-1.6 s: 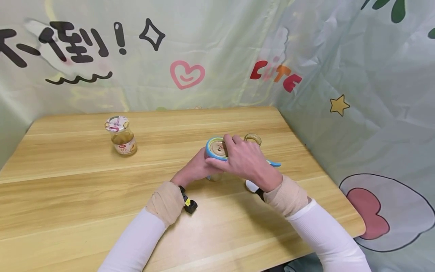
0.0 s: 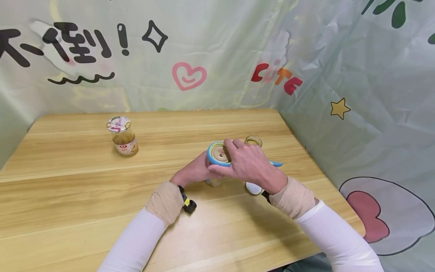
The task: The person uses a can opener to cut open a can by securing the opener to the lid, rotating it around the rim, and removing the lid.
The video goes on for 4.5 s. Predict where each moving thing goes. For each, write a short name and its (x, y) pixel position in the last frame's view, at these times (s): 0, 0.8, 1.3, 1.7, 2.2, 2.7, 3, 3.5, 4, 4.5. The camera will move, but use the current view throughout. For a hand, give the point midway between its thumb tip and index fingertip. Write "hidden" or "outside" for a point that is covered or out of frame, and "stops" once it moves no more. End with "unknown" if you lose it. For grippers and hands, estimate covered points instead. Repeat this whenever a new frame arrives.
blue and green jar opener: (230, 156) (231, 156) (231, 156) (230, 155) (231, 154) (234, 153) (241, 155) (254, 170) (251, 188) (248, 195)
tan jar lid: (221, 153) (221, 155) (220, 155) (220, 155) (221, 154) (224, 152) (230, 153) (242, 168) (239, 187) (237, 195)
glass jar with blue label: (215, 178) (215, 179) (215, 179) (214, 179) (214, 179) (215, 177) (216, 168) (219, 160) (219, 157) (219, 155)
left hand: (231, 164) (232, 166) (232, 165) (231, 165) (233, 164) (234, 163) (235, 161) (233, 160) (232, 156) (233, 152)
right hand: (225, 164) (225, 163) (223, 162) (224, 162) (224, 160) (227, 159) (235, 163) (245, 175) (242, 194) (240, 203)

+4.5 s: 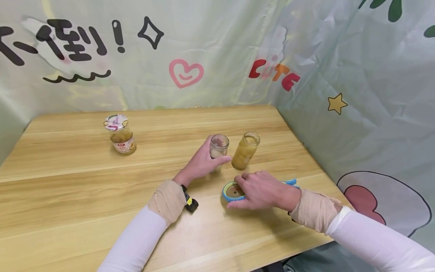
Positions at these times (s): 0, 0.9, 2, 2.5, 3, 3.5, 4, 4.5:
tan jar lid: (235, 191) (230, 195) (230, 188) (229, 181) (228, 175) stops
right hand: (239, 199) (236, 198) (233, 191) (233, 191) stops

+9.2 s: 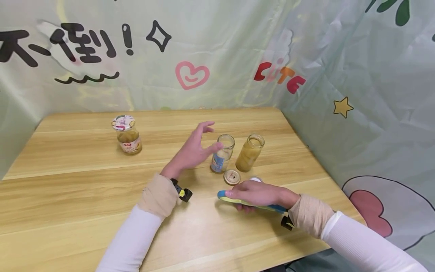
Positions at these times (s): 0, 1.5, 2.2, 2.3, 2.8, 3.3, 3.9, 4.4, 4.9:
blue and green jar opener: (250, 204) (244, 200) (244, 197) (245, 196) (244, 192) (240, 188) (237, 182) (233, 175) (231, 174)
glass jar with red and white label: (129, 140) (131, 140) (141, 142) (145, 143) (157, 148) (164, 153) (174, 158) (184, 165) (188, 167)
white lid with colorful pattern: (123, 123) (123, 123) (134, 126) (139, 127) (153, 133) (162, 137) (173, 143) (184, 149) (188, 151)
left hand: (222, 132) (133, 121) (146, 125) (150, 126) (168, 136) (176, 144) (188, 154) (198, 162) (202, 164)
right hand: (236, 202) (232, 202) (232, 198) (233, 197) (232, 193) (227, 188) (227, 181) (221, 176) (219, 170)

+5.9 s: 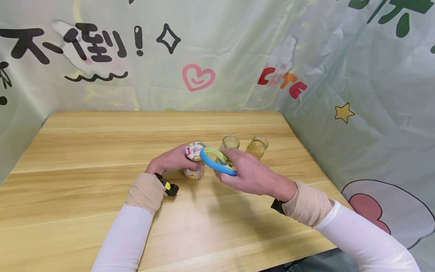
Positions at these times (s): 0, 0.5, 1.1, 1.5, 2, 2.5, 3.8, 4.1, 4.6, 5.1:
blue and green jar opener: (231, 169) (229, 169) (223, 168) (221, 165) (217, 161) (215, 162) (214, 165) (215, 165) stops
glass jar with red and white label: (194, 167) (194, 167) (193, 168) (194, 169) (193, 170) (193, 170) (191, 177) (191, 178) stops
white lid with colorful pattern: (196, 152) (195, 152) (197, 152) (197, 152) (198, 151) (197, 151) (195, 157) stops
left hand: (208, 162) (207, 162) (208, 161) (209, 160) (208, 158) (207, 159) (205, 166) (206, 169) stops
right hand: (221, 166) (218, 162) (218, 164) (215, 159) (212, 158) (210, 157) (211, 167) (211, 165) (212, 166) (215, 163)

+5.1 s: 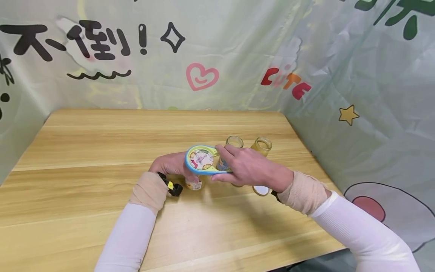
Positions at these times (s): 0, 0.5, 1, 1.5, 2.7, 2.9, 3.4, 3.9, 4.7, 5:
blue and green jar opener: (222, 163) (228, 167) (235, 179) (233, 197) (224, 217) (224, 217) (224, 218) (223, 218) (246, 208) (267, 200)
glass jar with red and white label: (194, 181) (194, 173) (197, 161) stops
white lid with colorful pattern: (201, 159) (208, 162) (213, 174) hidden (202, 203) stops
left hand: (209, 171) (210, 169) (210, 167) (211, 163) stops
right hand: (218, 164) (226, 167) (230, 179) (229, 200) (215, 214) (216, 213) (218, 231) (218, 230) (239, 206) (264, 195)

